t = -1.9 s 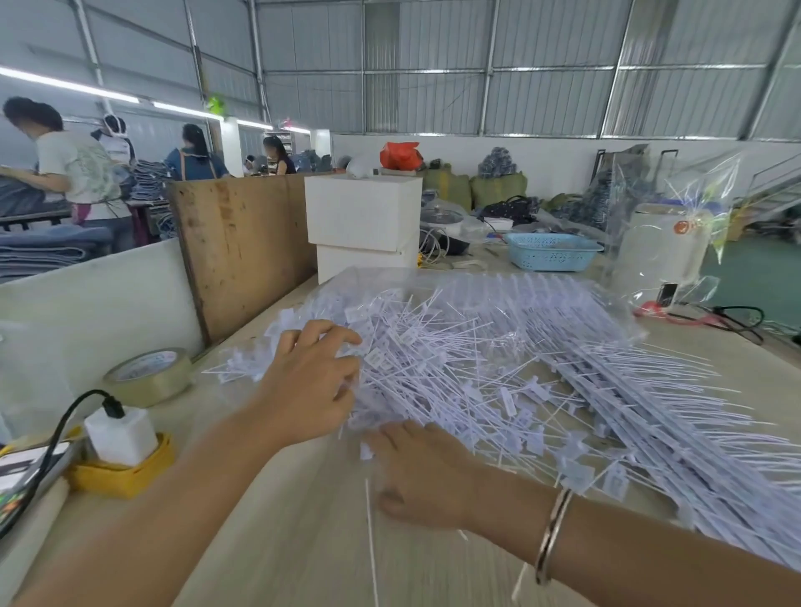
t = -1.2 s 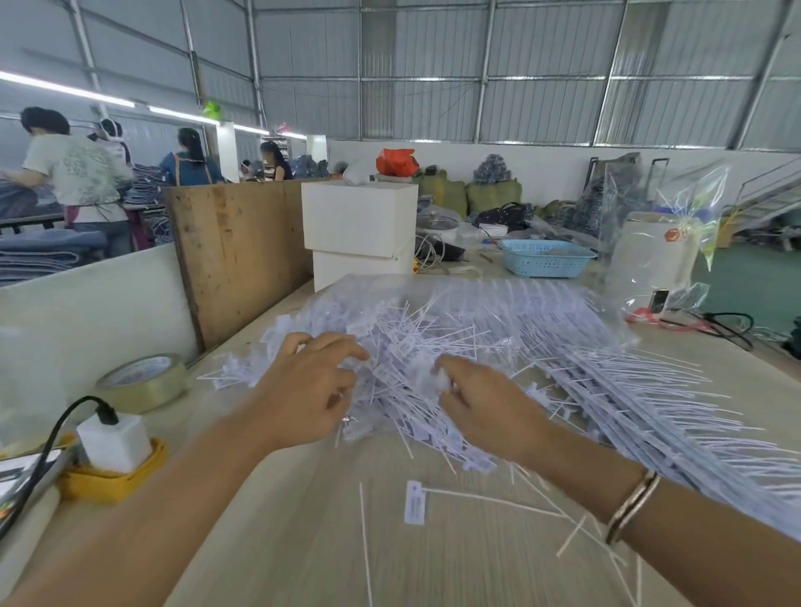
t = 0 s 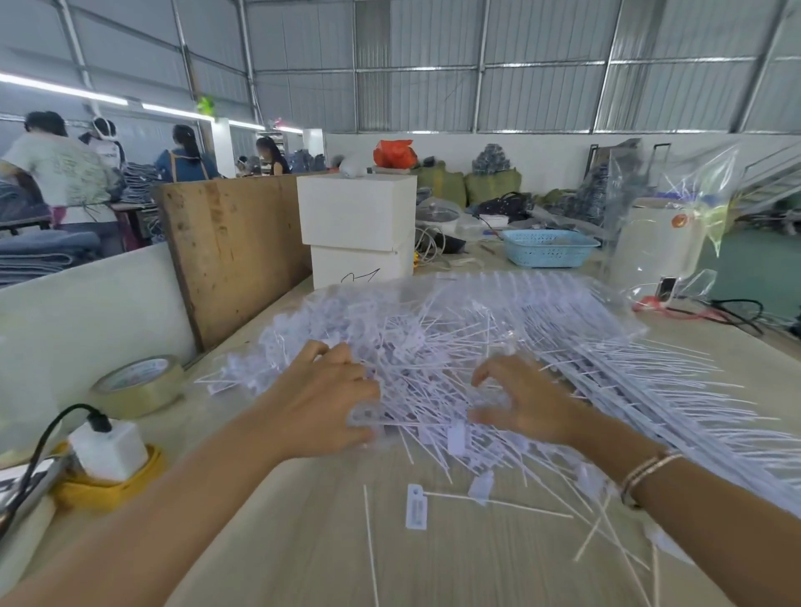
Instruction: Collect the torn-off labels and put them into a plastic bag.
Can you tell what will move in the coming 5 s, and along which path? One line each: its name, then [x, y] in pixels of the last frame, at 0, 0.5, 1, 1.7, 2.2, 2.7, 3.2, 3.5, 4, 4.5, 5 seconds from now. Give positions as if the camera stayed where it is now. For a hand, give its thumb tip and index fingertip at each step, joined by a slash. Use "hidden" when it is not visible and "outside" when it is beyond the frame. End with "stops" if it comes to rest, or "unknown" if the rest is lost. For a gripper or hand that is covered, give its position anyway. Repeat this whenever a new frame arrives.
clear plastic bag: [357, 344] [358, 341] [344, 348] [332, 343] stops
pile of loose white labels: [382, 365] [373, 361] [353, 361] [335, 360] [336, 363] [342, 370] [353, 371] [343, 374] [348, 373] stops
left hand: [382, 425]/[367, 407] [390, 427]/[375, 404] [402, 442]/[406, 447] [442, 457]/[428, 420] [443, 400]/[440, 406] [411, 415]/[386, 401] [535, 570]/[554, 486] [545, 509]/[524, 460] [530, 520]/[521, 447] [550, 459]/[526, 406] [488, 594]/[510, 533]
right hand: [466, 415]/[469, 387] [446, 409]/[458, 372] [425, 360]/[434, 349] [411, 415]/[413, 345] [508, 398]/[534, 418] [512, 444]/[517, 406] [515, 389]/[495, 371] [520, 407]/[507, 399] [524, 412]/[518, 415] [559, 409]/[553, 373] [539, 490]/[529, 430]

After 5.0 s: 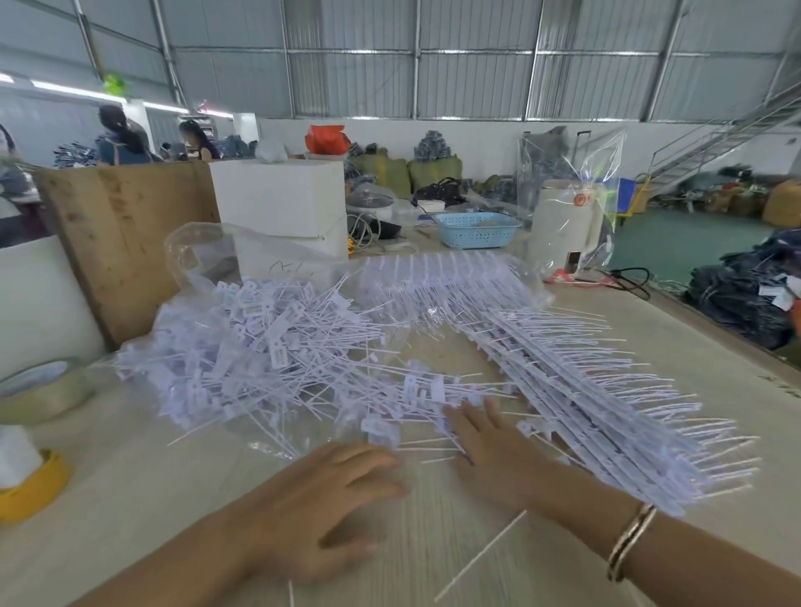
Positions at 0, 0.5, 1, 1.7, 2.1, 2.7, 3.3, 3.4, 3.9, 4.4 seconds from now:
pile of loose white labels: [269, 359] [262, 359] [266, 360] [265, 352] [257, 354] [258, 348] [238, 347] [234, 349] [237, 347] [254, 349]
left hand: [387, 537]/[412, 483] [419, 479]/[431, 450] [458, 559]/[444, 463] [419, 428]/[412, 357] [334, 429]/[350, 396] [330, 470]/[331, 445] [375, 420]/[348, 385] [354, 417]/[348, 403] [358, 432]/[361, 417] [299, 418]/[306, 420]
right hand: [448, 446]/[441, 395] [477, 413]/[469, 410] [433, 362]/[433, 351] [413, 439]/[418, 356] [432, 390]/[428, 369] [405, 347]/[409, 338] [315, 351]/[307, 313] [307, 351]/[299, 310] [289, 370]/[287, 309] [436, 355]/[430, 365]

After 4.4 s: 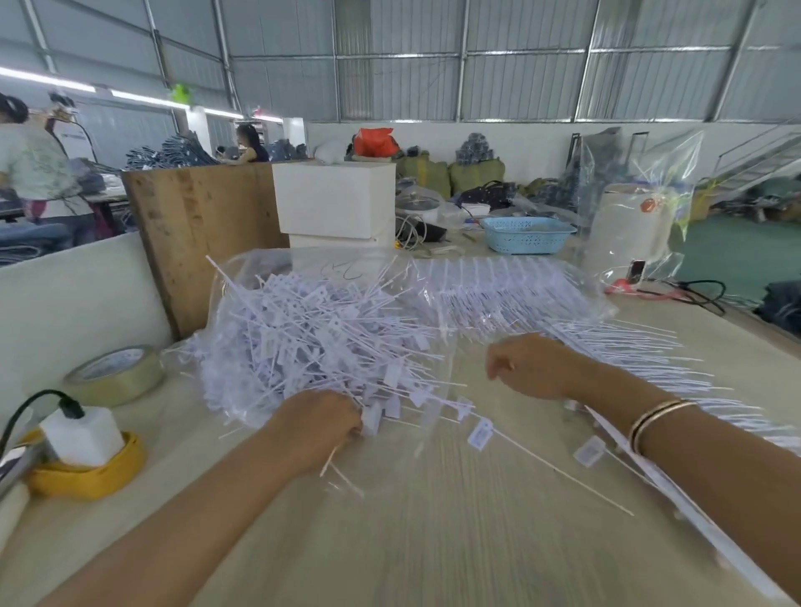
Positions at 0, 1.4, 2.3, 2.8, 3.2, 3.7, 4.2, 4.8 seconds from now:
clear plastic bag: [313, 344] [318, 346] [297, 314] [296, 306] [290, 306] [301, 311] [306, 323] [305, 340]
pile of loose white labels: [313, 348] [318, 352] [291, 327] [290, 322] [284, 318] [294, 323] [299, 334] [299, 347]
small bunch of white labels: [481, 433] [450, 439] [430, 430] [374, 413] [394, 417] stops
left hand: [355, 421]/[360, 422] [421, 440]/[395, 424] [356, 276]/[366, 288] [351, 259]/[360, 271] [347, 267]/[355, 280] [344, 286]/[351, 299] [359, 331]/[366, 345] [337, 340]/[343, 354]
right hand: [497, 365]/[489, 375] [439, 480]/[481, 399] [443, 414]/[439, 410] [402, 408]/[385, 391] [312, 404]/[310, 392] [445, 345]/[458, 323] [503, 291]/[502, 296] [457, 334]/[440, 349]

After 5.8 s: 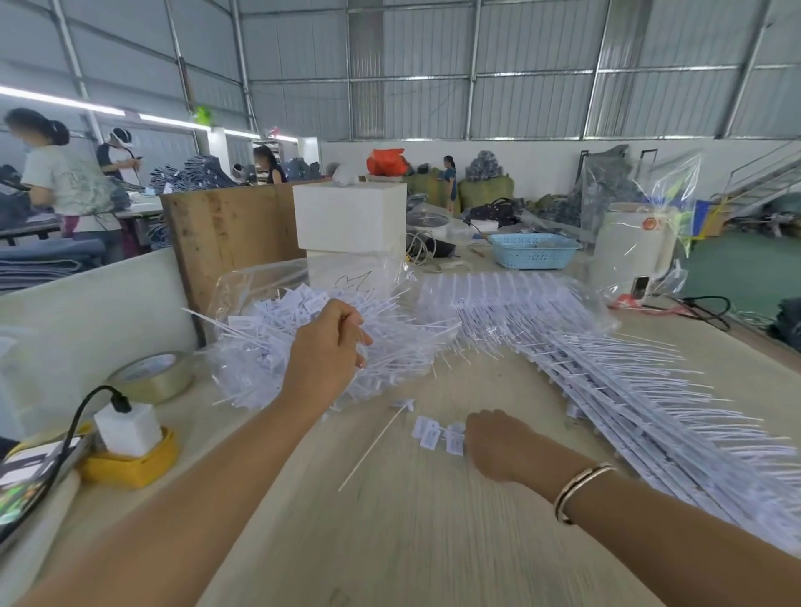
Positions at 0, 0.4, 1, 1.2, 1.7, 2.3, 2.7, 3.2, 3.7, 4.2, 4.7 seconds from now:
clear plastic bag: [325, 335] [322, 337] [323, 332] [321, 338] [324, 352] [329, 347] [337, 344] [344, 338] [367, 314] [384, 340] [370, 303]
pile of loose white labels: [319, 344] [313, 346] [314, 342] [311, 347] [320, 359] [329, 352] [333, 352] [345, 353] [367, 324] [385, 347] [371, 325]
small bunch of white labels: [444, 436] [393, 407] [417, 411] [425, 412] hidden hidden hidden hidden hidden hidden hidden
left hand: [349, 316]/[360, 326] [383, 327]/[390, 338] [395, 327]/[405, 342] [383, 331]/[393, 344] [444, 432]/[448, 431] [336, 438]/[314, 447] [293, 336]/[269, 362] [327, 299]/[310, 325] [284, 284]/[251, 301] [333, 435]/[339, 394] [221, 189]/[242, 197]
right hand: [478, 444]/[474, 426] [381, 414]/[414, 412] [376, 415]/[395, 405] [441, 423]/[441, 417] [398, 346]/[379, 330] [435, 331]/[419, 331] [465, 340]/[457, 353] [449, 278]/[445, 291] [525, 215]/[508, 221] [527, 240]/[518, 251] [522, 219]/[517, 211]

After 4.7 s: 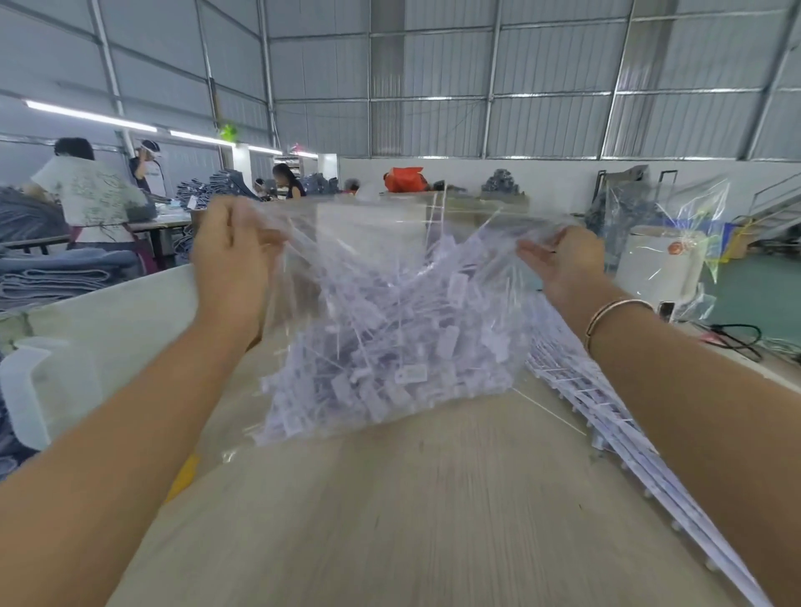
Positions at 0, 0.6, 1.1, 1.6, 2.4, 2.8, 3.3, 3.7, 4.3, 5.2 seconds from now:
clear plastic bag: [394, 325] [384, 365] [384, 391] [389, 398] [367, 398] [367, 391] [376, 399] [355, 390] [345, 392] [349, 377]
pile of loose white labels: [394, 348] [384, 378] [384, 397] [389, 404] [367, 407] [360, 404] [378, 409] [355, 397] [339, 394] [344, 383]
left hand: [255, 211]/[275, 220] [332, 243]/[332, 264] [329, 387]/[338, 388] [297, 413]/[313, 393] [265, 359]/[265, 347] [228, 306]/[250, 303] [313, 349]/[316, 336] [462, 422]/[447, 365] [458, 389]/[458, 378] [449, 398]/[489, 361]
right hand: [549, 244]/[545, 236] [473, 346]/[462, 333] [510, 388]/[493, 383] [553, 409]/[553, 405] [441, 345]/[427, 335] [332, 405]/[321, 354] [402, 342]/[375, 325] [490, 485]/[495, 452] [492, 395]/[484, 403] [520, 404]/[510, 414]

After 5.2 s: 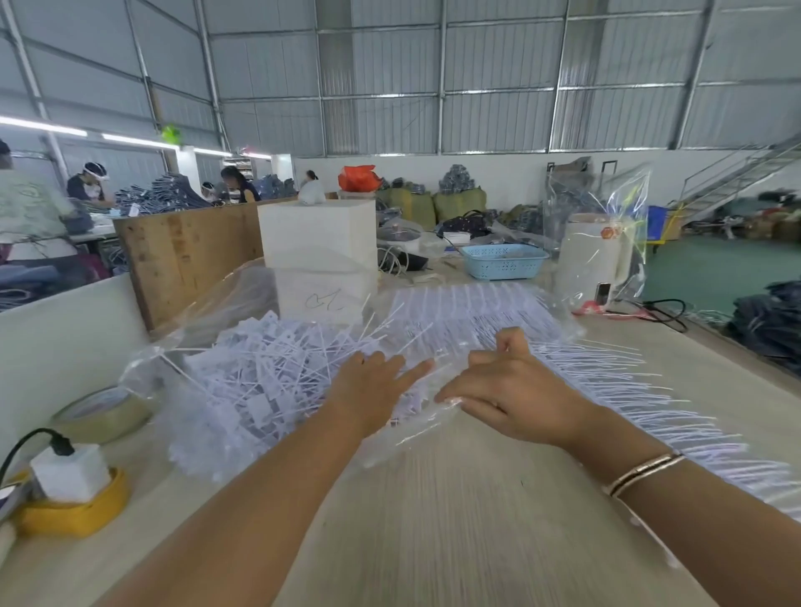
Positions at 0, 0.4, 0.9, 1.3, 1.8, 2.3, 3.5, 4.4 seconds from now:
clear plastic bag: [288, 382] [288, 390] [286, 389] [287, 403] [313, 396] [326, 394] [317, 381] [290, 374]
pile of loose white labels: [288, 388] [288, 393] [287, 392] [288, 412] [309, 406] [321, 401] [313, 382] [290, 380]
left hand: [396, 393]/[432, 353] [405, 386]/[426, 352] [397, 391]/[415, 359] [264, 372]/[299, 342] [217, 381]/[217, 365] [212, 308]/[223, 318] [283, 412]/[287, 426] [275, 428]/[254, 396]
right hand: [451, 392]/[446, 402] [464, 406]/[444, 408] [484, 377]/[475, 379] [332, 409]/[333, 409] [274, 405]/[264, 377] [224, 403]/[238, 408] [278, 421]/[284, 364] [394, 423]/[379, 388]

